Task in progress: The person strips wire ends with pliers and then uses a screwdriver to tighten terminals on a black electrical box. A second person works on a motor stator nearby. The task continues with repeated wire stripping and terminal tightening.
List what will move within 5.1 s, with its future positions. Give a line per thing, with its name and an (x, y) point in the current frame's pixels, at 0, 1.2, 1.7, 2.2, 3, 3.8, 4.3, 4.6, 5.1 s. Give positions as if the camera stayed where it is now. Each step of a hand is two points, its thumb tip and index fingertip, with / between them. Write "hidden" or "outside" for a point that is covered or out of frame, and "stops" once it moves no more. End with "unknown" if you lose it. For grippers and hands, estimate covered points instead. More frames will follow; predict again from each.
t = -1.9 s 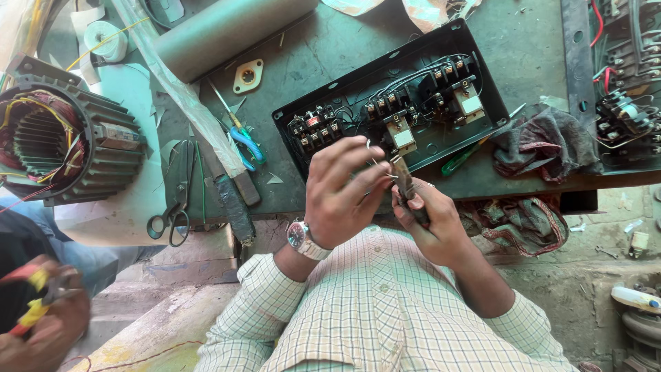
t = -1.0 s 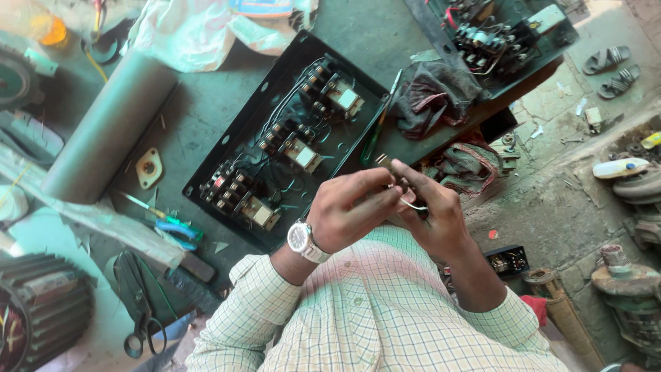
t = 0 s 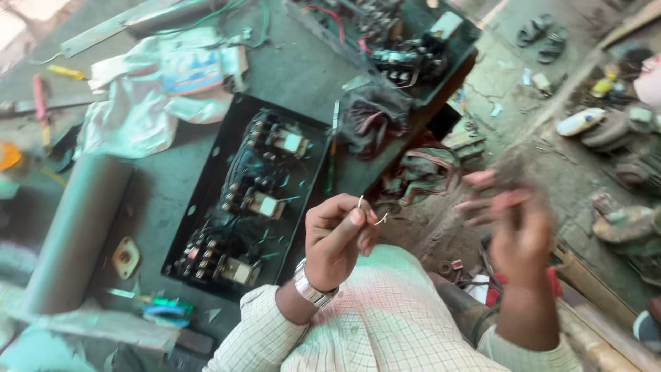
combination pliers with red and black handles: (504, 191) (371, 215) (380, 207) (444, 194) (377, 191) (365, 214) (348, 223) (348, 222) (352, 215)
short white wire: (368, 212) (338, 206) (346, 209) (326, 228) (332, 220) (333, 217) (325, 225) (324, 227) (327, 219)
left hand: (355, 213)/(367, 218) (335, 214)/(348, 211) (346, 219)/(361, 217) (311, 226)/(326, 233) (327, 232)/(332, 213) (329, 223)/(328, 219) (326, 228)/(322, 220) (327, 228)/(321, 219) (329, 225)/(320, 215)
right hand: (507, 206)/(499, 193) (369, 231)/(362, 200) (385, 212)/(387, 190) (449, 213)/(433, 201) (391, 202)/(372, 191) (368, 230)/(354, 208) (346, 242)/(335, 229) (346, 241)/(337, 229) (347, 228)/(339, 214)

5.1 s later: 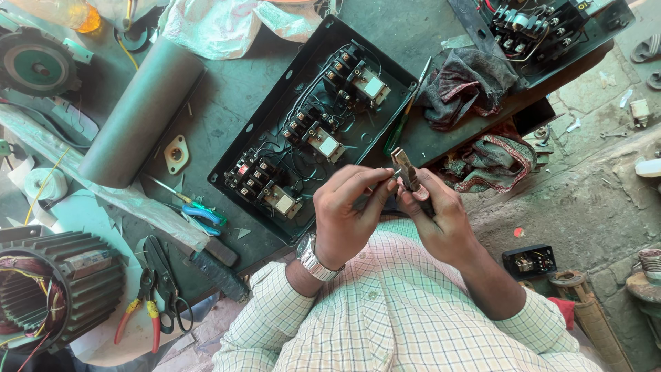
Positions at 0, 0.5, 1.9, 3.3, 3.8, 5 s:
combination pliers with red and black handles: (413, 182) (415, 177) (404, 174) (599, 137) (383, 184) (384, 180)
short white wire: (393, 176) (391, 188) (385, 175) (363, 205) (362, 196) (359, 192)
left hand: (393, 183)/(389, 169) (398, 202)/(386, 178) (381, 177)/(382, 162) (341, 216)/(340, 213) (351, 220)/(348, 213) (374, 213)/(371, 213)
right hand: (403, 193)/(399, 177) (405, 187)/(404, 167) (396, 186)/(394, 168) (634, 140)/(600, 132) (388, 201)/(379, 165) (386, 194)/(388, 176)

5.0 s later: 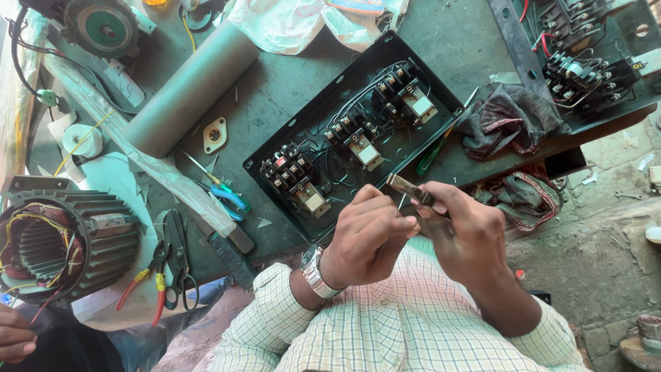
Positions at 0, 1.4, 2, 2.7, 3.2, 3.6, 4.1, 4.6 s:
combination pliers with red and black handles: (421, 196) (409, 202) (413, 185) (406, 192) (587, 124) (429, 206) (408, 216) (408, 214)
short white wire: (402, 203) (396, 202) (384, 197) (392, 197) (390, 212) (389, 224) (392, 215) (393, 218)
left hand: (412, 226)/(412, 225) (368, 193)/(374, 199) (386, 205)/(393, 194) (391, 201)/(376, 192) (390, 219)/(380, 239) (401, 221)/(365, 243) (400, 232)/(389, 236) (399, 226)/(383, 238)
right hand: (421, 210)/(425, 193) (393, 204)/(387, 171) (401, 190)/(402, 169) (401, 198)/(400, 178) (578, 104)/(550, 112) (412, 215)/(413, 203) (404, 230)/(391, 191) (406, 223)/(405, 191)

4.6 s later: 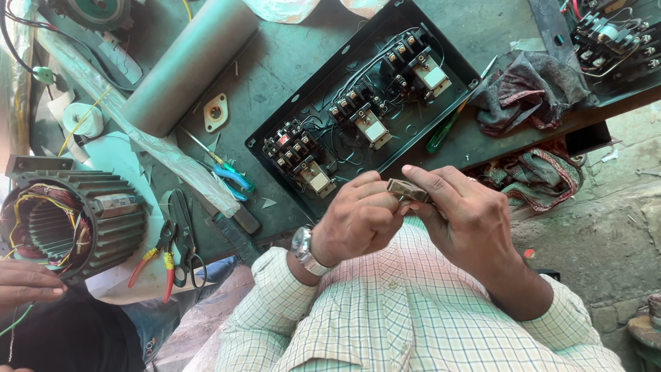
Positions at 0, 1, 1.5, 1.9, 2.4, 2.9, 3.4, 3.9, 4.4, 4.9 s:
combination pliers with red and black handles: (416, 194) (419, 199) (411, 199) (423, 190) (510, 160) (426, 192) (422, 195) (532, 115) (466, 169) (422, 182)
short white wire: (401, 198) (404, 203) (396, 206) (408, 202) (400, 206) (408, 204) (405, 203) (388, 197) (371, 191) (383, 193)
left hand: (407, 207)/(389, 219) (396, 214)/(368, 212) (388, 212)/(360, 211) (402, 215)/(376, 221) (396, 219)/(356, 236) (398, 220)/(370, 219) (396, 217)/(370, 217) (417, 251)/(395, 268) (392, 180)/(384, 168) (385, 196)/(367, 185)
right hand: (414, 203)/(413, 170) (405, 204)/(404, 171) (401, 203)/(406, 176) (415, 197)/(420, 175) (512, 162)/(504, 147) (413, 196)/(407, 165) (407, 198)/(405, 161) (514, 94)/(498, 96) (442, 175)/(443, 157) (404, 195)/(398, 169)

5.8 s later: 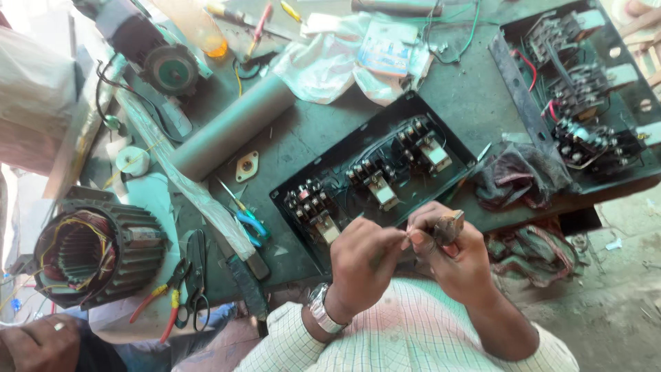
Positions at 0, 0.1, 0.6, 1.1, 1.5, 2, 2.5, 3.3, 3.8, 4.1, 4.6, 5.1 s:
combination pliers with red and black handles: (446, 230) (449, 237) (441, 249) (426, 254) (424, 254) (419, 251) (429, 239) (430, 240) (426, 235) (428, 233) (418, 234) (478, 213)
short white wire: (407, 236) (407, 238) (404, 235) (412, 238) (407, 241) (405, 246) (403, 249) (393, 232) (402, 231) (396, 248) (396, 226) (394, 249)
left hand: (405, 239)/(401, 234) (402, 242)/(403, 239) (393, 241)/(397, 240) (399, 246)/(406, 234) (389, 249)/(403, 236) (384, 247)/(400, 233) (391, 238)/(392, 218) (379, 227)/(385, 223) (393, 238)/(399, 222) (382, 243)/(395, 225) (388, 236)/(394, 250) (405, 291)/(396, 291)
right hand: (410, 235)/(412, 231) (409, 237)/(413, 233) (424, 253)/(422, 228) (418, 276)/(410, 244) (412, 270)/(407, 250) (409, 269)/(407, 252) (414, 242)/(413, 211) (414, 243)/(412, 212) (411, 242)/(410, 213) (413, 243)/(412, 212) (411, 242)/(413, 217) (465, 210)/(465, 201)

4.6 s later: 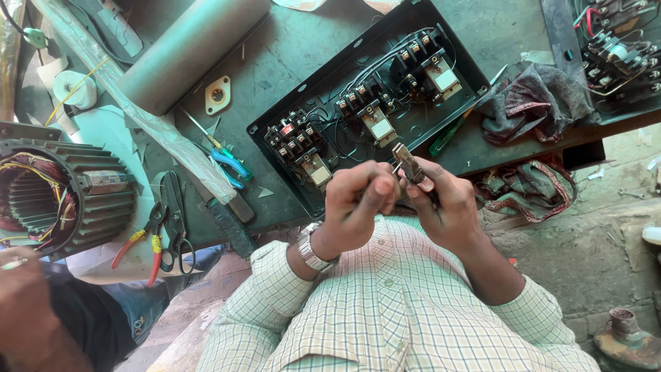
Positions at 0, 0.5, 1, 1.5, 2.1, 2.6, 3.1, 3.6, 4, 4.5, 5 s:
combination pliers with red and black handles: (417, 174) (489, 150) (418, 197) (416, 195) (519, 156) (454, 176) (437, 188) (443, 188) (426, 198) (420, 193) (426, 192)
short white wire: (396, 168) (393, 196) (397, 192) (395, 193) (482, 169) (431, 186) (410, 188) (409, 189) (408, 190) (405, 187) (403, 185)
left hand: (386, 181)/(391, 195) (405, 243)/(393, 241) (429, 231)/(403, 231) (421, 230)/(406, 228) (418, 216)/(414, 196) (434, 220)/(444, 205) (401, 212)/(397, 225) (428, 229)/(414, 230) (417, 220)/(413, 219) (408, 220)/(403, 218) (411, 217)/(409, 213)
right hand: (408, 183)/(412, 155) (474, 147)/(475, 137) (414, 214)/(412, 175) (417, 212)/(413, 175) (505, 168)/(510, 159) (448, 187)/(456, 165) (445, 182)/(452, 162) (440, 210)/(437, 179) (428, 216)/(424, 179) (430, 214)/(422, 175) (432, 205)/(434, 175)

